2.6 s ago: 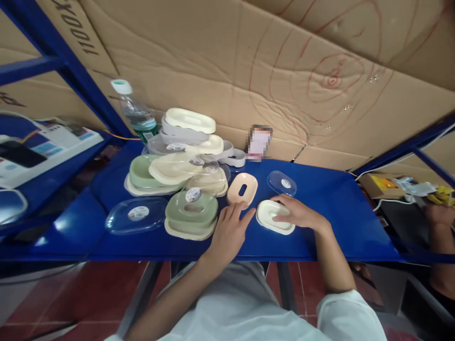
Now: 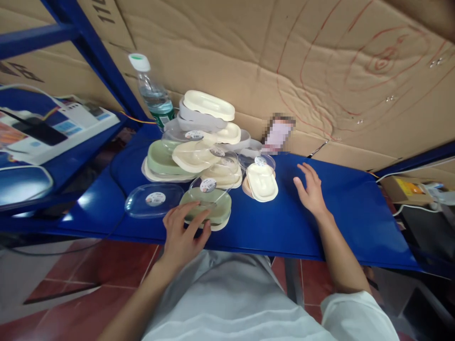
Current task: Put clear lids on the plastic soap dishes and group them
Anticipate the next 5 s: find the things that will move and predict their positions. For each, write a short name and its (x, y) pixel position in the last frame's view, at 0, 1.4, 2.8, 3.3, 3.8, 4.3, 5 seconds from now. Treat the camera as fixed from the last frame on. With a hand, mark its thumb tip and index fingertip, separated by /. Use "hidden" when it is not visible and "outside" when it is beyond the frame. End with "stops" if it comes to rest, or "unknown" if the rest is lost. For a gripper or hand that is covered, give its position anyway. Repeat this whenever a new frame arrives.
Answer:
clear lid with sticker: (190, 136) hidden (291, 177) (291, 181) stops
cream soap dish tray: (209, 105) (209, 105) (209, 105) (209, 105) (209, 105) (202, 100) (279, 230)
left hand: (205, 219)/(209, 212) (186, 149)/(182, 130) (252, 251)/(268, 245) (254, 254)/(269, 248) (184, 212)/(190, 206) (194, 228)/(200, 227) (185, 115)/(182, 103)
right hand: (295, 178)/(297, 164) (291, 185)/(291, 170) (297, 179)/(294, 170) (297, 192)/(292, 173) (294, 194)/(293, 175) (215, 128)/(211, 108) (288, 249)/(285, 242)

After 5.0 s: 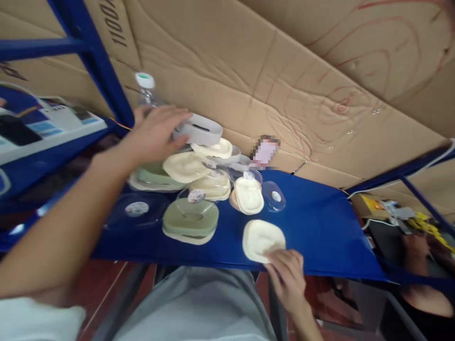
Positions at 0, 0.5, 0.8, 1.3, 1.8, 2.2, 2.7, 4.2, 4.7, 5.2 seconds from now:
clear lid with sticker: (274, 196) (274, 196) (274, 196) (274, 196) (274, 196) (274, 196) (256, 243) (280, 223) stops
gray soap dish: (198, 129) (230, 187) (250, 239) (256, 231) (251, 235) (246, 239) (252, 246) (278, 229) stops
left hand: (182, 130)/(180, 118) (219, 216)/(229, 209) (239, 260)/(249, 260) (239, 252)/(250, 242) (237, 251)/(242, 246) (234, 254)/(237, 245) (238, 259)/(241, 226) (55, 255)/(101, 222) (165, 246)/(154, 224) (183, 238)/(188, 224)
right hand: (272, 260)/(269, 253) (266, 256)/(274, 235) (262, 260)/(265, 237) (263, 253)/(260, 239) (264, 251)/(262, 233) (273, 211)/(280, 196) (272, 269)/(269, 247) (339, 249)/(324, 228) (283, 240)/(282, 227) (264, 241)/(257, 231)

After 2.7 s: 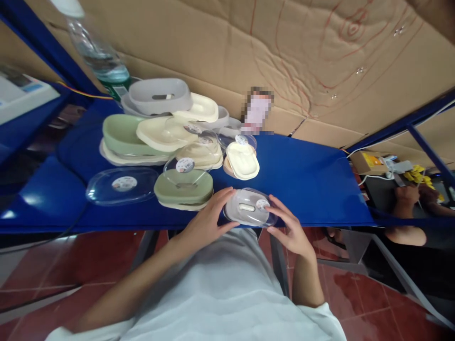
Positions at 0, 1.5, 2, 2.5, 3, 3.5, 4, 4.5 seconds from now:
clear lid with sticker: (252, 206) (270, 180) stops
gray soap dish: (248, 208) (269, 186) stops
cream soap dish tray: (166, 134) (166, 134) (166, 134) (166, 134) (166, 134) (167, 135) (154, 131) (98, 122)
gray soap dish: (159, 96) (159, 96) (159, 96) (159, 96) (159, 96) (159, 96) (156, 96) (173, 91)
left hand: (237, 221)/(236, 192) (38, 233)/(82, 199) (159, 216)/(141, 197) (179, 209)/(180, 194) (144, 187)/(145, 169) (170, 156)/(158, 134) (155, 142)/(148, 130) (101, 146)/(83, 131)
right hand: (269, 227)/(265, 208) (334, 204)/(321, 186) (279, 201)/(278, 189) (260, 203)/(252, 194) (234, 230)/(223, 228) (207, 145)/(197, 137) (174, 109)/(164, 99) (189, 107)/(185, 105)

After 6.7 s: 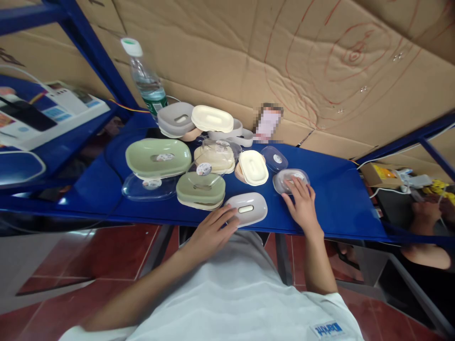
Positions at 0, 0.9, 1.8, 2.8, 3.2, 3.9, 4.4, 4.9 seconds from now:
cream soap dish tray: (253, 168) (253, 168) (253, 168) (253, 168) (253, 168) (253, 168) (258, 172) (260, 211)
clear lid with sticker: (274, 158) (275, 169) (254, 210) (256, 205) (256, 206) (291, 189) (300, 165) (300, 165)
clear lid with sticker: (293, 179) (308, 152) stops
gray soap dish: (290, 183) (307, 155) stops
gray soap dish: (246, 208) (252, 210) (251, 213) (253, 208) (253, 209) (290, 192) (298, 169) (298, 169)
left hand: (232, 227)/(240, 223) (240, 225)/(240, 219) (242, 224)/(243, 196) (243, 220)/(239, 195) (243, 222)/(241, 198) (241, 220)/(245, 207) (240, 218)/(245, 208) (246, 231)/(253, 220)
right hand: (284, 194)/(284, 182) (279, 177)/(281, 168) (260, 228)/(253, 216) (250, 228)/(247, 210) (251, 226)/(248, 209) (289, 203)/(293, 188) (256, 194)/(251, 185) (277, 225)/(269, 213)

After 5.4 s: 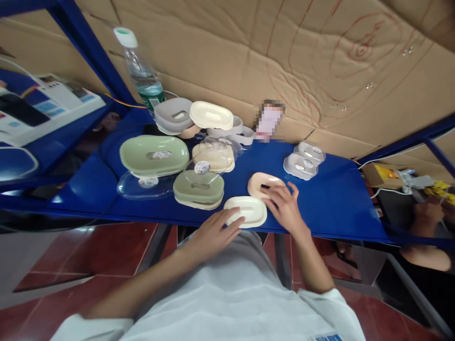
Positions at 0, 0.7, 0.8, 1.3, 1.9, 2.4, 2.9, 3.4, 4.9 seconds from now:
peach soap dish: (265, 187) (249, 211) (249, 210) (249, 212) (251, 213) (250, 212) (250, 212) (249, 212) (315, 195)
clear lid with sticker: (201, 171) (201, 171) (201, 171) (219, 181) (221, 181) (220, 181) (233, 175) (249, 208) (317, 192)
small green soap dish: (198, 188) (198, 188) (198, 188) (198, 188) (198, 188) (198, 188) (198, 188) (198, 188) (208, 195)
left hand: (238, 227)/(243, 219) (239, 225)/(242, 215) (239, 225)/(242, 215) (239, 225)/(242, 216) (241, 225)/(241, 215) (241, 225)/(241, 215) (241, 225)/(243, 216) (237, 225)/(241, 215) (201, 212)/(210, 201)
right hand: (263, 200)/(259, 192) (247, 187)/(232, 177) (237, 178)/(218, 169) (237, 188)/(226, 185) (230, 196)/(225, 179) (230, 198)/(223, 176) (246, 189)/(239, 170) (263, 228)/(260, 211) (259, 218)/(258, 199)

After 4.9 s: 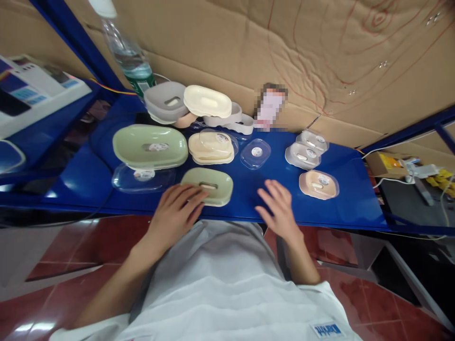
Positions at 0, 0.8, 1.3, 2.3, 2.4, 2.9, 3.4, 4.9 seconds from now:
small green soap dish: (208, 187) (233, 197) (229, 195) (229, 193) (230, 192) (229, 194) (227, 191) (271, 171)
clear lid with sticker: (255, 152) (255, 152) (255, 152) (257, 175) (253, 177) (224, 188) (221, 189) (270, 167)
left hand: (200, 204)/(209, 193) (218, 211)/(225, 207) (218, 210)/(221, 206) (216, 207)/(219, 191) (216, 206)/(219, 190) (218, 207)/(216, 183) (216, 205)/(215, 187) (217, 205)/(222, 197)
right hand: (260, 210)/(259, 191) (240, 217)/(230, 203) (254, 187)/(254, 170) (271, 183)/(270, 171) (270, 186)/(266, 173) (245, 205)/(234, 199) (234, 207)/(225, 193) (271, 187)/(272, 170)

